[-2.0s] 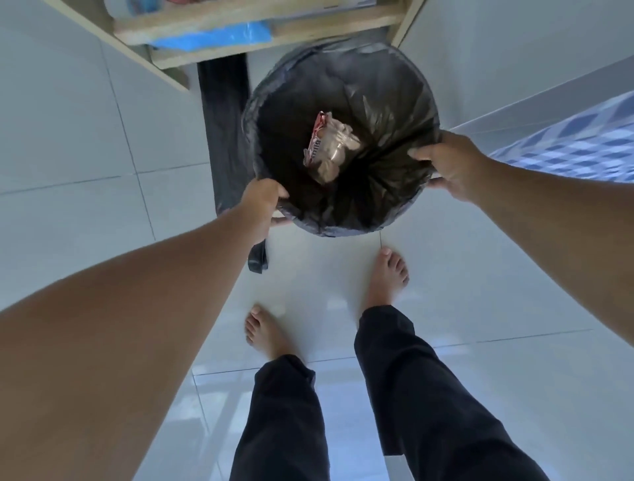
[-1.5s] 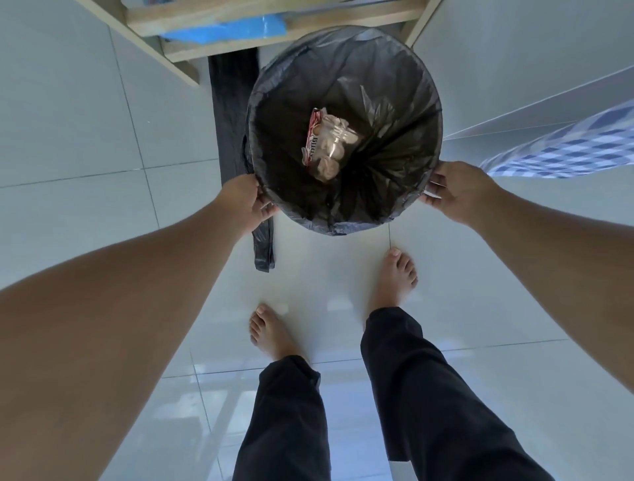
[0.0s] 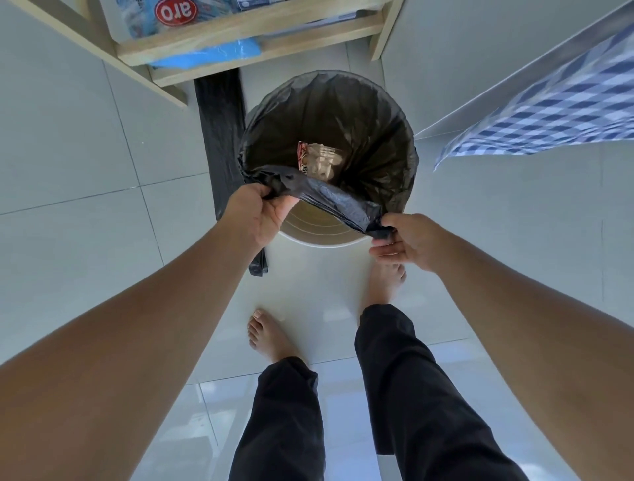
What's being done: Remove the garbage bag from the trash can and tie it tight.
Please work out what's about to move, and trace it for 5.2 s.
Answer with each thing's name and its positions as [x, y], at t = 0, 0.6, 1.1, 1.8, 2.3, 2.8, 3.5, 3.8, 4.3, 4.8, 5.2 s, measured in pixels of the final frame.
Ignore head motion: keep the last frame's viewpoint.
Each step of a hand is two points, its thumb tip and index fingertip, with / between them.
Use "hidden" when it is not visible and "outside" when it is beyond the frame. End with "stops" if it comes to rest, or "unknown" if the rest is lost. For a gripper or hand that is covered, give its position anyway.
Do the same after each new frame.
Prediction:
black garbage bag with trash: [330, 154] [343, 133] [320, 122] [322, 142] [316, 173] [327, 167] [325, 205] [328, 205] [338, 198] [341, 190] [324, 192]
left hand: [272, 192]/[277, 178] [190, 155]/[205, 145] [112, 119]/[101, 114] [132, 171]/[106, 149] [194, 162]/[202, 151] [261, 81]/[278, 80] [293, 192]/[306, 192] [328, 179]/[323, 191] [335, 181]/[331, 182] [318, 158]/[318, 164] [299, 175]/[317, 172]
right hand: [379, 222]/[375, 234] [422, 124]/[427, 133] [437, 99]/[446, 100] [430, 105]/[448, 115] [462, 69]/[452, 99] [422, 50]/[403, 84] [339, 199]/[340, 188] [344, 199]/[345, 187] [360, 193]/[355, 175] [347, 159]/[351, 157] [331, 164]/[358, 171]

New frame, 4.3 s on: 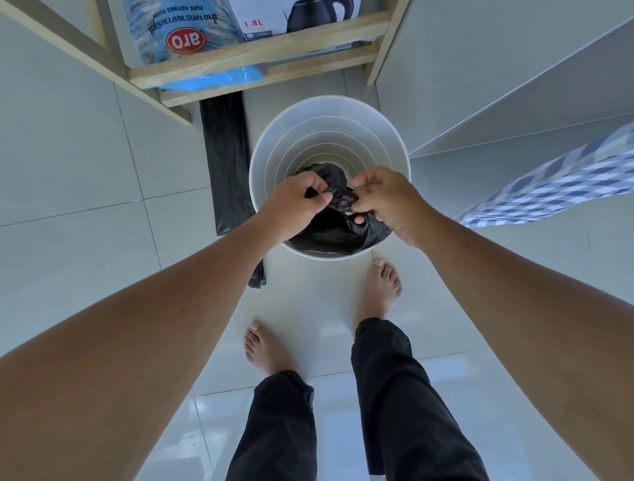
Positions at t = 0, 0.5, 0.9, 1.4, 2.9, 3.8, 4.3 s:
black garbage bag with trash: [335, 213] [337, 206] [321, 207] [325, 210] [328, 215] [325, 208] [320, 208]
left hand: [331, 197]/[328, 198] [316, 175]/[316, 181] [298, 191]/[315, 189] [315, 199]/[335, 199] [290, 169]/[292, 181] [287, 198]/[295, 212] [273, 174]/[285, 201]
right hand: [355, 208]/[350, 191] [343, 177]/[346, 175] [328, 182]/[353, 188] [352, 184]/[347, 190] [340, 200]/[332, 204] [367, 149]/[368, 153] [353, 178]/[367, 143]

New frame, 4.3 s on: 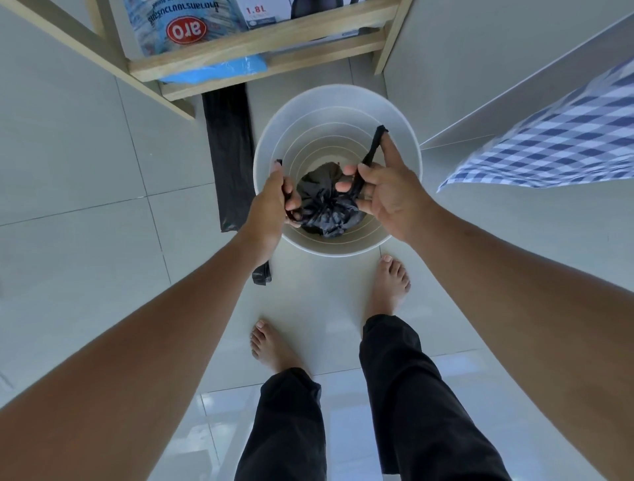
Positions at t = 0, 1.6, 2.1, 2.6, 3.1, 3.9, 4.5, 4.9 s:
black garbage bag with trash: [327, 202] [358, 205] [350, 208] [346, 211] [347, 212] [343, 211] [343, 207] [346, 206]
left hand: [277, 168]/[290, 196] [354, 192]/[355, 194] [332, 167]/[347, 172] [347, 204]/[340, 210] [351, 204]/[357, 202] [329, 184]/[334, 197] [343, 209]/[323, 182] [327, 202]/[332, 194]
right hand: [362, 170]/[375, 134] [359, 190]/[361, 189] [360, 192]/[368, 193] [360, 185]/[370, 189] [359, 192]/[359, 184] [355, 205]/[352, 192] [363, 199]/[359, 213] [350, 203]/[342, 204]

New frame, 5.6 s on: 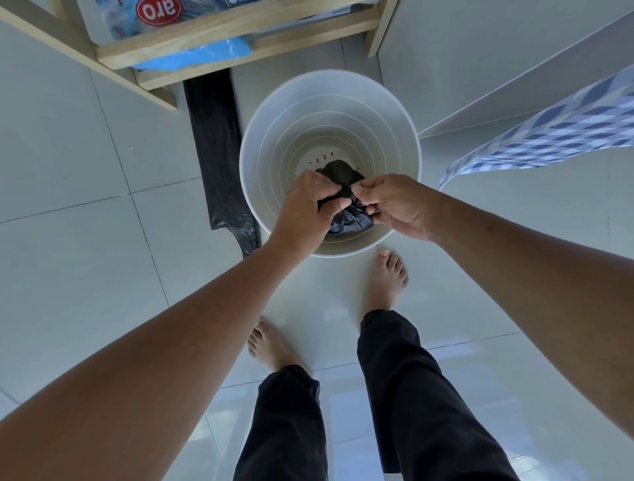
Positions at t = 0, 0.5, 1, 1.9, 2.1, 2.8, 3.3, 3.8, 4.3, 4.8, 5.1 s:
black garbage bag with trash: [346, 200] [343, 198] [343, 199] [336, 193] [334, 191] [370, 187] [552, 259] [510, 228] [487, 214] [489, 204] [489, 204]
left hand: [344, 199]/[342, 195] [325, 187]/[329, 193] [309, 199]/[312, 209] [308, 191]/[313, 199] [298, 183]/[316, 184] [428, 128]/[395, 103] outside/[625, 264] [533, 230]/[516, 222] [501, 192]/[496, 187] [503, 202]/[491, 213] [430, 209]/[416, 220]
right hand: [351, 196]/[345, 199] [356, 197]/[351, 196] [375, 194]/[371, 193] [354, 182]/[350, 180] [352, 184]/[348, 177] [417, 176]/[433, 189] outside [564, 248]/[560, 252] [535, 216]/[524, 196] [566, 245]/[565, 215] [493, 260]/[491, 247]

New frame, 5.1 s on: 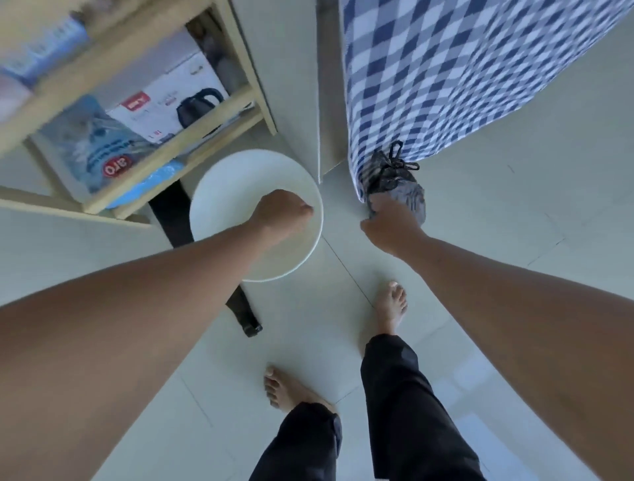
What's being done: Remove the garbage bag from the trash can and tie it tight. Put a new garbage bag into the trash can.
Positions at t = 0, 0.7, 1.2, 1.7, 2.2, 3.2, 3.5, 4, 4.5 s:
empty black garbage bag: [176, 218] [176, 218] [176, 218] [184, 263] [157, 274] [201, 228] [197, 234] [217, 225] [238, 203]
left hand: [309, 208]/[310, 219] [153, 315]/[165, 320] [201, 308]/[195, 295] [197, 301]/[197, 300] [123, 280]/[126, 283] [114, 222]/[136, 229] [129, 184]/[157, 207] [183, 218]/[169, 209] [174, 235]/[184, 217]
right hand: [373, 223]/[368, 215] [208, 290]/[199, 280] [230, 289]/[236, 271] [216, 294]/[225, 298] [153, 259]/[162, 273] [256, 189]/[269, 195] [173, 211]/[192, 187] [244, 188]/[237, 190] [254, 177]/[306, 186]

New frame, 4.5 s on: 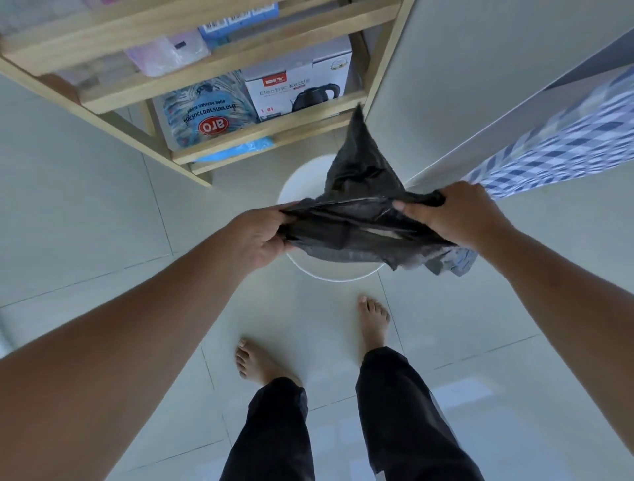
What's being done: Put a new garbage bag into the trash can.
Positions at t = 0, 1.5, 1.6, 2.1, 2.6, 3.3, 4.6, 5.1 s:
empty black garbage bag: [362, 213] [339, 200] [338, 202] [341, 223] [311, 195] [311, 183] [323, 191] [322, 192]
left hand: [294, 224]/[309, 211] [282, 159]/[274, 174] [287, 169]/[279, 181] [282, 249]/[287, 253] [276, 261]/[278, 249] [288, 259]/[289, 251] [284, 246]/[291, 238] [285, 178]/[296, 170]
right hand: [395, 199]/[435, 222] [378, 149]/[378, 157] [377, 158]/[377, 168] [404, 242]/[401, 252] [365, 244]/[362, 239] [351, 205]/[356, 206] [369, 237]/[364, 240] [333, 182]/[324, 181]

